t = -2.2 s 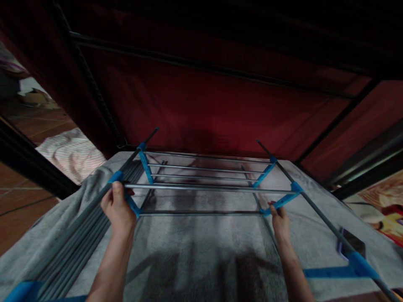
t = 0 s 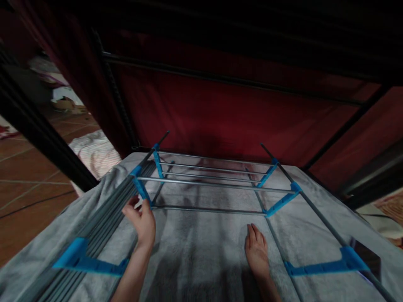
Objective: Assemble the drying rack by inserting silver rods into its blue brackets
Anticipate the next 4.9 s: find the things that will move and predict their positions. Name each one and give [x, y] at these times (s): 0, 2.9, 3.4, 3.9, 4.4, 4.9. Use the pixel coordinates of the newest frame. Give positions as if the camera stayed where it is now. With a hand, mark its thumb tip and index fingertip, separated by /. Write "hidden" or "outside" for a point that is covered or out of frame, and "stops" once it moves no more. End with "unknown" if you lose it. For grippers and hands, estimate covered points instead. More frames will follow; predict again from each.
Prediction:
silver rod: hidden hidden hidden hidden [227, 168] [224, 229]

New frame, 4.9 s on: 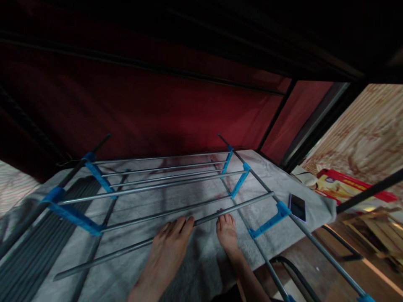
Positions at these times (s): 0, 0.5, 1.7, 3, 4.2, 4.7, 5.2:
drying rack frame with blue brackets: [175, 186] [175, 186] [171, 190] [170, 178] [172, 183] stops
silver rod: [186, 226] [166, 243] [167, 236] [167, 236] [167, 236] [171, 237] [170, 230]
left hand: [185, 230]/[193, 222] [172, 248]/[183, 239] [100, 227]/[84, 228] [106, 207]/[99, 210] [103, 220]/[92, 215] [171, 237]/[175, 230] [172, 236]/[174, 232]

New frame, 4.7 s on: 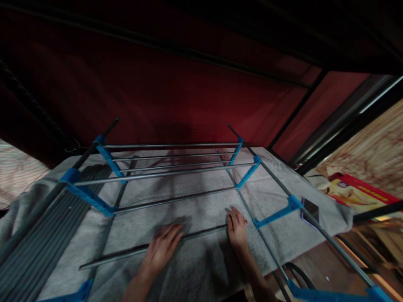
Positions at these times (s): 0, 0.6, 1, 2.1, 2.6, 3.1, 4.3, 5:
silver rod: [181, 238] [180, 230] [181, 232] [183, 223] stops
left hand: [179, 235]/[182, 227] [180, 234]/[181, 229] [184, 233]/[186, 228] [155, 234]/[160, 229] [157, 235]/[164, 229] [160, 235]/[164, 228] stops
right hand: [229, 219]/[226, 212] [243, 214]/[246, 210] [240, 210]/[239, 209] [241, 207]/[242, 208] [241, 209]/[242, 207] [241, 210]/[242, 204] [241, 208]/[242, 207] [229, 210]/[231, 209]

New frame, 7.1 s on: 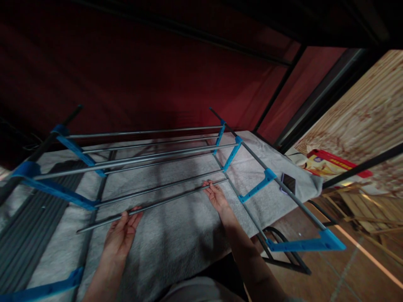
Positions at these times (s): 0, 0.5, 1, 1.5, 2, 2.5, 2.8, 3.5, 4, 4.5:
silver rod: [165, 200] [165, 201] [161, 203] [163, 207] [163, 209] [163, 210] [163, 209] [163, 210] [167, 204] [166, 203]
left hand: [129, 211]/[128, 216] [129, 212]/[127, 215] [140, 212]/[144, 223] [157, 219]/[158, 211] [154, 221]/[156, 215] [156, 221]/[157, 215] [152, 222]/[157, 218] [153, 222]/[155, 217] [152, 214]/[155, 211] [152, 214]/[154, 211]

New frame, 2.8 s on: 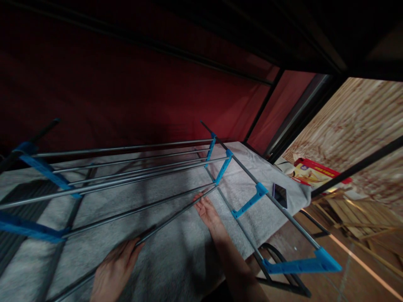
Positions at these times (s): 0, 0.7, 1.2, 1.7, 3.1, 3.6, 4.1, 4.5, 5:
silver rod: [148, 234] [148, 235] [154, 227] [153, 225] [149, 224] [148, 225] [147, 218] [146, 215] [153, 209]
left hand: [134, 253]/[141, 245] [136, 252]/[138, 244] [134, 241]/[139, 236] [135, 242]/[137, 237] [139, 235]/[141, 228] [137, 235]/[141, 227] [139, 228]/[138, 222] [138, 224]/[136, 220] [137, 220]/[137, 219]
right hand: [202, 198]/[202, 197] [202, 200]/[203, 200] [204, 201]/[204, 200] [203, 202]/[205, 200] [202, 189]/[203, 188] [202, 188]/[204, 188] [202, 187]/[202, 186] [201, 187]/[201, 185] [196, 191]/[196, 188]

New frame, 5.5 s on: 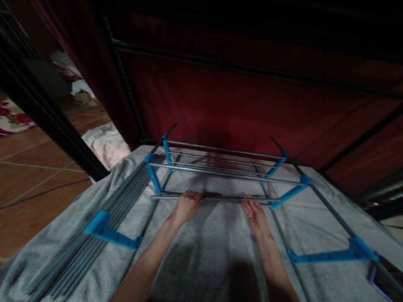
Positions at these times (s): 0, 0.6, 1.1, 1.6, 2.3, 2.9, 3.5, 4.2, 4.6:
silver rod: [213, 200] [215, 198] [214, 194] [214, 195] [211, 190] stops
left hand: [201, 200]/[202, 199] [192, 196]/[194, 196] [193, 193]/[194, 193] [193, 192]/[195, 191] [162, 189]/[160, 189] [166, 179]/[164, 179] [167, 179]/[164, 181] [166, 180]/[165, 184] [148, 177]/[155, 179]
right hand: [250, 201]/[251, 200] [250, 200]/[251, 200] [250, 199]/[252, 199] [240, 196]/[240, 198] [241, 196]/[242, 197] [241, 195]/[243, 197] [223, 196]/[218, 194] [192, 191]/[181, 184] [194, 191]/[182, 184]

